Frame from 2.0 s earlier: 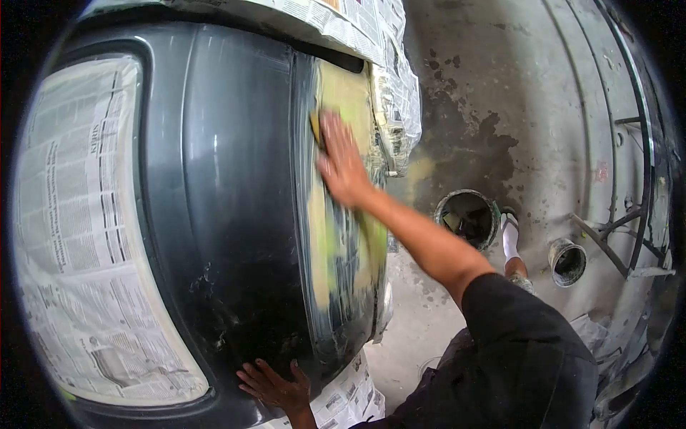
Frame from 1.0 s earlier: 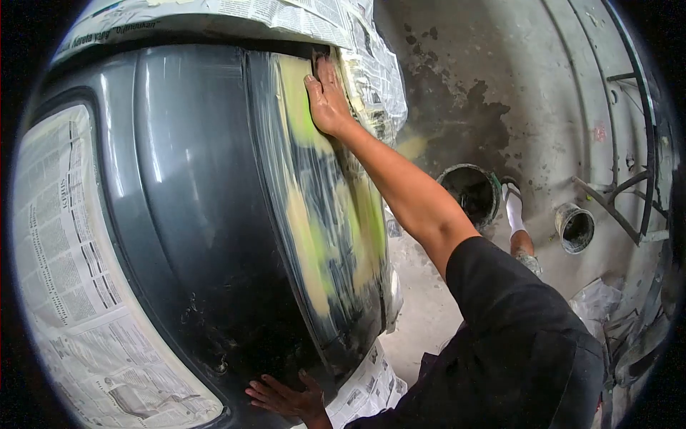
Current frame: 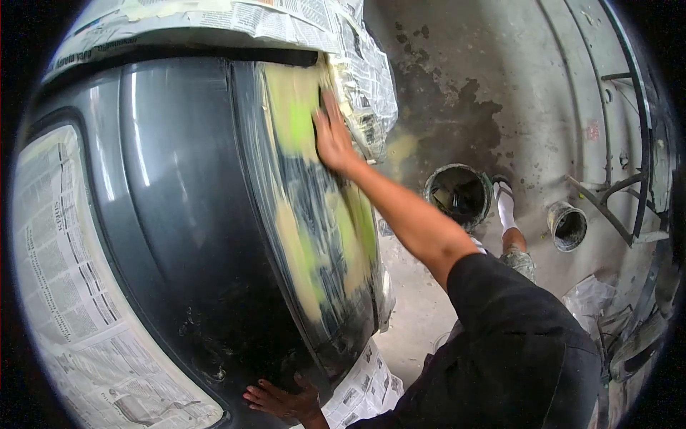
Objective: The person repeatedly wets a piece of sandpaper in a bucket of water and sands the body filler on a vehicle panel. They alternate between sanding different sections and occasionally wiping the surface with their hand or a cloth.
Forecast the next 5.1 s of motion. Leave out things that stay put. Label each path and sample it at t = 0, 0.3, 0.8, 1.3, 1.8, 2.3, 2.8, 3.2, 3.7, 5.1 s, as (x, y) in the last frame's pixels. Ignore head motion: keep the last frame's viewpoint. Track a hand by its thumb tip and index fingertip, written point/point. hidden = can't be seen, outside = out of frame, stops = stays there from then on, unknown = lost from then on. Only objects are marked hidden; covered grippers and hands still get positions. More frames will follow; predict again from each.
yellow sanding block with dark sandpaper: (324, 102) (321, 100) (316, 68) (313, 69) (262, 67) (289, 66) (260, 186) (265, 106) (310, 117) (338, 164)
right hand: (318, 114)/(327, 93) (313, 113)/(324, 90) (311, 89)/(320, 66) (303, 79)/(314, 66) (259, 96)/(275, 70) (280, 77)/(286, 64) (269, 227)/(267, 174) (262, 140)/(273, 96) (305, 140)/(316, 108) (334, 183)/(343, 153)

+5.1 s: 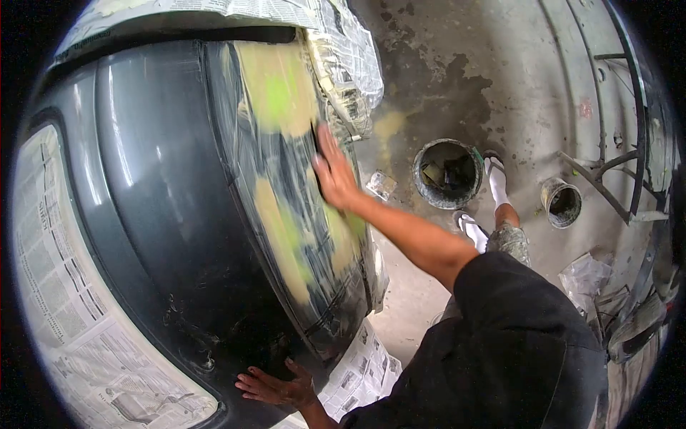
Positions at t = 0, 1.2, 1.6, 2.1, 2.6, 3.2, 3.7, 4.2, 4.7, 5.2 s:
yellow sanding block with dark sandpaper: (319, 139) (322, 150) (296, 105) (236, 75) (216, 70) (214, 92) (236, 182) (318, 337) (337, 293) (355, 280)
right hand: (316, 158)/(325, 128) (320, 173)/(326, 137) (290, 130)/(301, 96) (239, 108)/(244, 63) (213, 100)/(229, 53) (220, 121)/(218, 77) (246, 214)/(235, 164) (330, 352)/(310, 334) (333, 314)/(338, 283) (349, 295)/(356, 268)

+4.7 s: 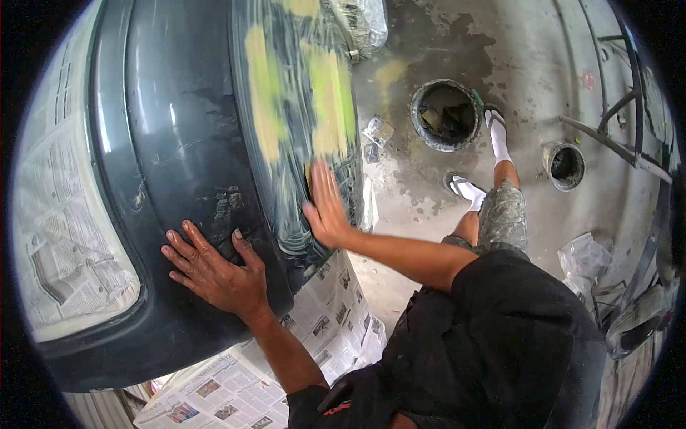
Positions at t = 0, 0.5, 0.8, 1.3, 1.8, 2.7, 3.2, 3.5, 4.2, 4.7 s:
yellow sanding block with dark sandpaper: (314, 178) (338, 176) (324, 76) (325, 89) (346, 203) (341, 155) (337, 152) (345, 172) (328, 22) (356, 173)
right hand: (307, 204)/(317, 167) (330, 192)/(340, 162) (318, 96)/(330, 72) (319, 105)/(329, 80) (345, 220)/(347, 191) (332, 170)/(342, 154) (331, 170)/(340, 142) (342, 188)/(346, 160) (324, 25)/(333, 18) (348, 179)/(360, 165)

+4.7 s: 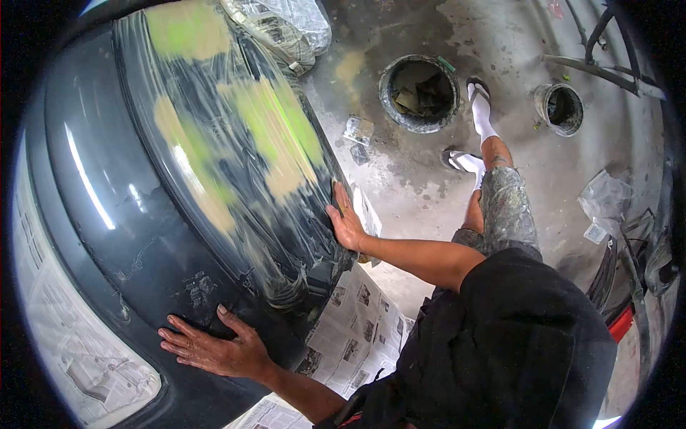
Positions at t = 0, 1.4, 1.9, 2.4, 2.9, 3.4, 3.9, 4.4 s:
yellow sanding block with dark sandpaper: (336, 194) (418, 100) hidden hidden hidden hidden hidden hidden
grey-beige wiping cloth: hidden hidden hidden hidden hidden outside (57, 256) (237, 364)
left hand: (214, 306)/(170, 315) (215, 316)/(172, 312) (340, 261)/(319, 233) (475, 101)/(445, 91) unknown
right hand: (328, 205)/(339, 183) (425, 109)/(430, 109) outside unknown

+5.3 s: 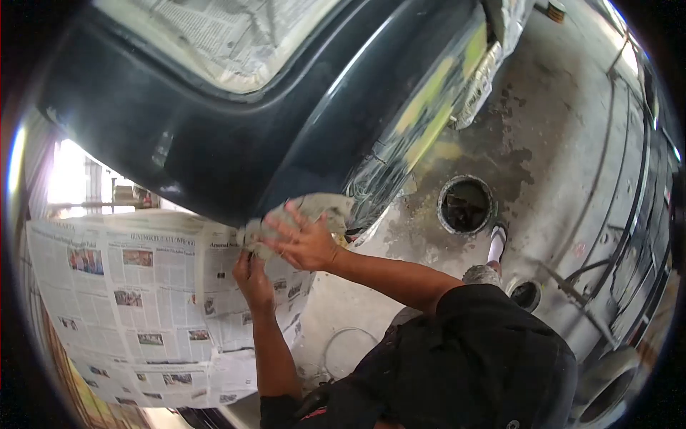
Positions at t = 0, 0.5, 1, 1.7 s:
grey-beige wiping cloth: (300, 223) (456, 23) (428, 76) (383, 160)
left hand: (257, 252)/(251, 238) (273, 251)/(258, 231) (264, 261)/(243, 235) (267, 259)/(241, 232)
right hand: (284, 242)/(268, 230) (444, 26)/(457, 15) (457, 24)/(462, 26) (362, 171)/(365, 168)

